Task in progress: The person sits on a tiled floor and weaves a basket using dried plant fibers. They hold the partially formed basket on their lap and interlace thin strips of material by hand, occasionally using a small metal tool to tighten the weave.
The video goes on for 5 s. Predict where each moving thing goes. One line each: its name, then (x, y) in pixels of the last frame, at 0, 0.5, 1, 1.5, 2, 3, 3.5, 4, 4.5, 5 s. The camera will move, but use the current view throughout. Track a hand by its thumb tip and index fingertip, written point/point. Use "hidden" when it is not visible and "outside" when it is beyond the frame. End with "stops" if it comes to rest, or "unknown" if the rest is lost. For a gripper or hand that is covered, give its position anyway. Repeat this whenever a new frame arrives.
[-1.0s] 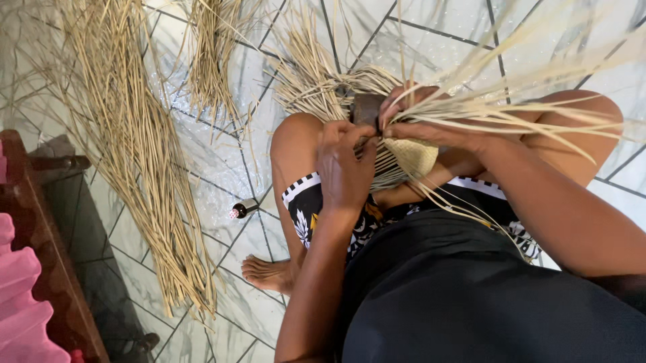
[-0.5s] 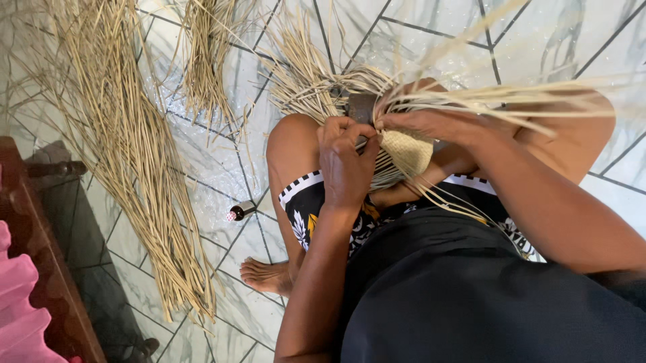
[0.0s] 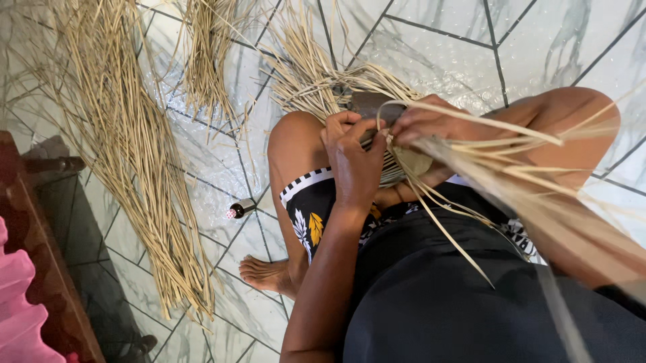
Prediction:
left hand: (374, 128)/(378, 127) (381, 121)/(383, 120) (385, 124)/(385, 116) (389, 112)/(390, 114) (393, 121)/(385, 106) (393, 119)/(387, 105) (395, 116)/(392, 110) (395, 116)/(389, 110) (402, 118)/(392, 110) (401, 120)/(389, 110)
right hand: (422, 189)/(394, 146) (390, 129)/(391, 112) (412, 152)/(394, 112) (398, 146)/(384, 103) (386, 130)/(384, 109) (398, 134)/(392, 111) (418, 158)/(427, 133) (403, 126)/(409, 113) (402, 107)/(402, 103) (422, 107)/(420, 98)

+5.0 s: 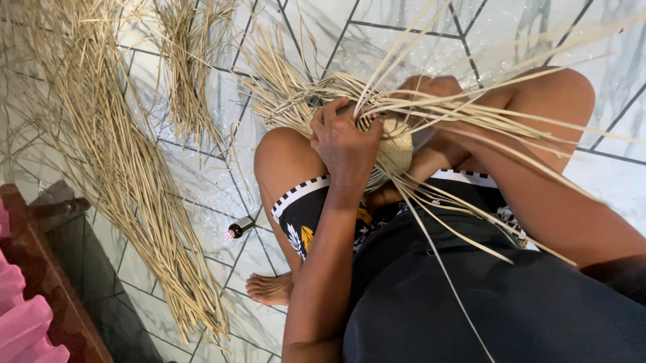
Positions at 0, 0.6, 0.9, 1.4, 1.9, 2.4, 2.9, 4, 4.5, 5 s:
partly woven straw basket with loose strands: (389, 149) (391, 150) (390, 147) (388, 146) (375, 137) (384, 132) (386, 131) (381, 140) stops
left hand: (377, 124)/(365, 116) (378, 116)/(369, 111) (383, 122)/(369, 108) (373, 119)/(367, 107) (277, 65)/(272, 74) (416, 135)/(415, 111) (420, 159)/(423, 131) (394, 160)/(386, 131) (392, 158)/(385, 133) (385, 142)/(386, 120)
right hand: (395, 110)/(393, 100) (404, 125)/(418, 112) (401, 92)/(403, 92) (423, 144)/(418, 143) (488, 196)/(480, 225) (626, 109)/(625, 103) (403, 106)/(396, 103) (393, 116)/(394, 114) (400, 105)/(394, 118) (378, 115)/(380, 113)

